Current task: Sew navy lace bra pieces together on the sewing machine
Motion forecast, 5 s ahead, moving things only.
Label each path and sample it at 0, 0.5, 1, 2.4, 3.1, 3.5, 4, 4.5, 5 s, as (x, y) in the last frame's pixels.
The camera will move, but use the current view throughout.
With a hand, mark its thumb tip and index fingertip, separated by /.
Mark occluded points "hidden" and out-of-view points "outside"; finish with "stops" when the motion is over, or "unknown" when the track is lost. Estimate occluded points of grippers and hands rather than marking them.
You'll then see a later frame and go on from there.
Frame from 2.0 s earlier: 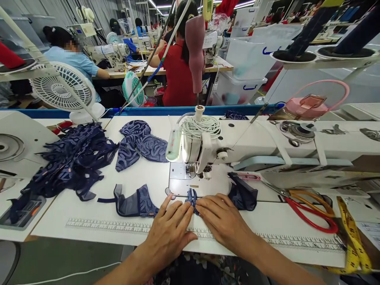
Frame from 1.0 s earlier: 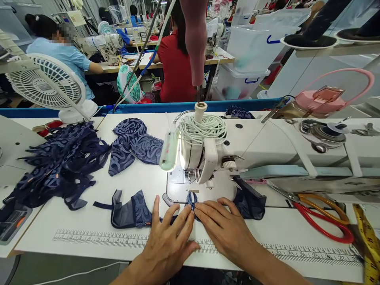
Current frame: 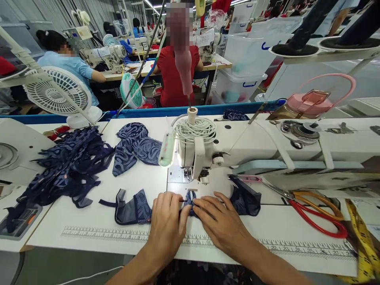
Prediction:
navy lace bra band: (190, 201) (198, 218) (201, 239) (202, 250) (209, 254) (210, 251) (199, 248) (199, 251) (196, 243)
red and yellow handled scissors: (306, 207) (306, 207) (306, 207) (306, 207) (306, 207) (306, 207) (302, 206) (284, 234) (231, 242)
left hand: (184, 205)/(184, 203) (192, 219)/(192, 220) (209, 245)/(201, 248) (200, 251)/(198, 256) (209, 260)/(202, 259) (205, 253)/(201, 259) (182, 238)/(179, 243) (184, 243)/(177, 247) (189, 242)/(182, 246)
right hand: (204, 216)/(192, 209) (205, 219)/(200, 201) (206, 238)/(204, 215) (200, 247)/(197, 246) (211, 258)/(209, 259) (211, 248)/(208, 253) (320, 218)/(307, 202) (279, 239)/(277, 233) (221, 252)/(236, 249)

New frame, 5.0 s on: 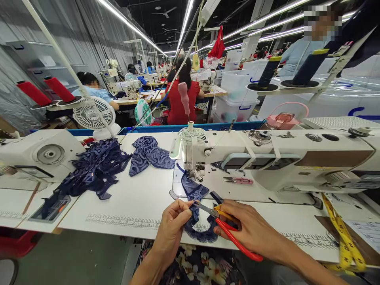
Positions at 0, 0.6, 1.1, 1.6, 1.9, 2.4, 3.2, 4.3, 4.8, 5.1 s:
navy lace bra band: (196, 212) (201, 214) (201, 220) (202, 222) (196, 222) (191, 218) (191, 221) (202, 226) stops
red and yellow handled scissors: (224, 220) (226, 218) (230, 221) (235, 220) (236, 227) (238, 238) (240, 242) (234, 224) (237, 234) (233, 227)
left hand: (191, 210)/(186, 216) (195, 208)/(195, 211) (208, 221)/(195, 204) (213, 235)/(213, 224) (204, 220)/(206, 221) (208, 222)/(205, 226) (210, 227)/(202, 245) (216, 239)/(198, 206) (201, 222)/(183, 200) (203, 221)/(186, 198)
right hand: (216, 226)/(228, 225) (211, 232)/(220, 225) (211, 226)/(218, 221) (210, 218)/(219, 218) (221, 233)/(230, 232) (237, 252)/(249, 241) (236, 256)/(253, 254) (217, 230)/(224, 231) (228, 239)/(239, 236) (216, 235)/(224, 234)

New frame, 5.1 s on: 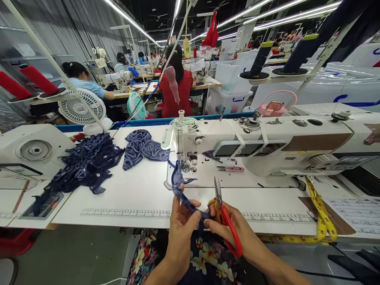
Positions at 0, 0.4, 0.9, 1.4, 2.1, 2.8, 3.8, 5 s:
navy lace bra band: (193, 210) (186, 206) (185, 195) (191, 203) (205, 192) (234, 169) (237, 162) (185, 163)
red and yellow handled scissors: (222, 210) (221, 204) (213, 200) (276, 187) (284, 188) stops
left hand: (196, 207)/(180, 187) (145, 186)/(143, 181) (185, 221)/(185, 203) (179, 217)/(179, 196) (174, 214)/(177, 195) (176, 196)/(177, 182) (183, 189)/(186, 175) (131, 144)/(132, 144)
right hand: (207, 219)/(215, 217) (215, 210)/(224, 209) (222, 204)/(219, 199) (287, 189)/(284, 188) (277, 213)/(257, 207) (187, 175)/(184, 170) (189, 177)/(184, 173) (170, 176)/(167, 180)

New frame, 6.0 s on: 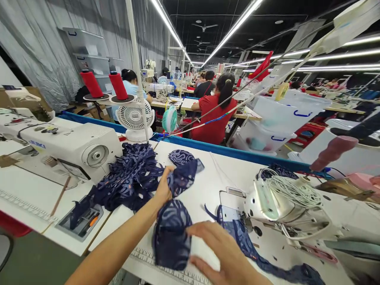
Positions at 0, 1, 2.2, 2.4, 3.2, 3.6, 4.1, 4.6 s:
navy lace bra band: (273, 268) (273, 268) outside outside outside outside outside outside
navy lace bra cup: (183, 176) (207, 226) (228, 270) (227, 270) (226, 247) (228, 245) (230, 245) (231, 242)
left hand: (179, 170)/(174, 172) (207, 197)/(210, 203) (238, 236)/(235, 237) (237, 235)/(234, 237) (252, 257)/(254, 240) (252, 253)/(252, 237) (250, 250)/(252, 235) (251, 252)/(255, 238)
right hand: (198, 242)/(192, 227) (227, 231)/(235, 249) (269, 265)/(254, 255) (268, 266)/(254, 255) (271, 255)/(249, 229) (277, 252)/(258, 241) (279, 246)/(272, 241) (286, 245)/(276, 236)

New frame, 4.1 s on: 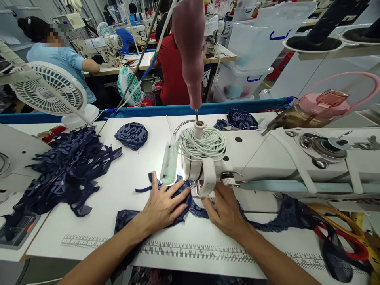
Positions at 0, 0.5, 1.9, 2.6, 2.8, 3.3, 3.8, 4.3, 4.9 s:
navy lace bra band: (278, 220) (283, 225) (292, 236) (280, 229) (280, 238) (209, 239) (200, 229) (194, 229) (195, 225)
navy lace bra cup: (177, 201) (177, 200) (177, 191) (171, 182) (169, 181) (170, 181) (172, 182) (173, 182) (176, 186)
left hand: (184, 204)/(190, 189) (185, 205)/(191, 191) (180, 202)/(190, 200) (181, 193)/(188, 192) (177, 192)/(187, 189) (174, 195)/(188, 193) (178, 193)/(188, 191) (178, 197)/(187, 196) (171, 201)/(181, 199)
right hand: (206, 194)/(201, 191) (211, 192)/(203, 187) (198, 224)/(192, 213) (193, 217)/(189, 199) (207, 220)/(204, 202) (211, 210)/(190, 205) (211, 212)/(190, 204) (210, 214)/(190, 213) (211, 217)/(190, 213)

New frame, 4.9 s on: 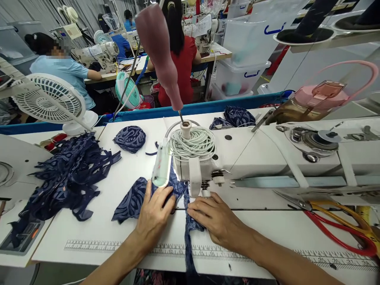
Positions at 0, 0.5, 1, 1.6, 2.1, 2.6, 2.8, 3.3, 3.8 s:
navy lace bra band: (191, 225) (189, 228) (189, 228) (187, 222) (184, 221) (184, 220) (181, 221) (176, 244) (180, 257)
left hand: (169, 202)/(180, 199) (175, 201)/(187, 197) (177, 204)/(189, 198) (176, 199)/(188, 193) (168, 194)/(180, 191) (175, 197)/(187, 191) (178, 194)/(187, 188) (177, 197)/(186, 193) (181, 193)/(187, 186)
right hand: (209, 216)/(189, 213) (205, 222)/(187, 216) (207, 224)/(187, 216) (210, 216)/(187, 210) (210, 214)/(188, 204) (209, 216)/(188, 207) (210, 215)/(187, 202) (205, 215)/(185, 206) (201, 212)/(189, 209)

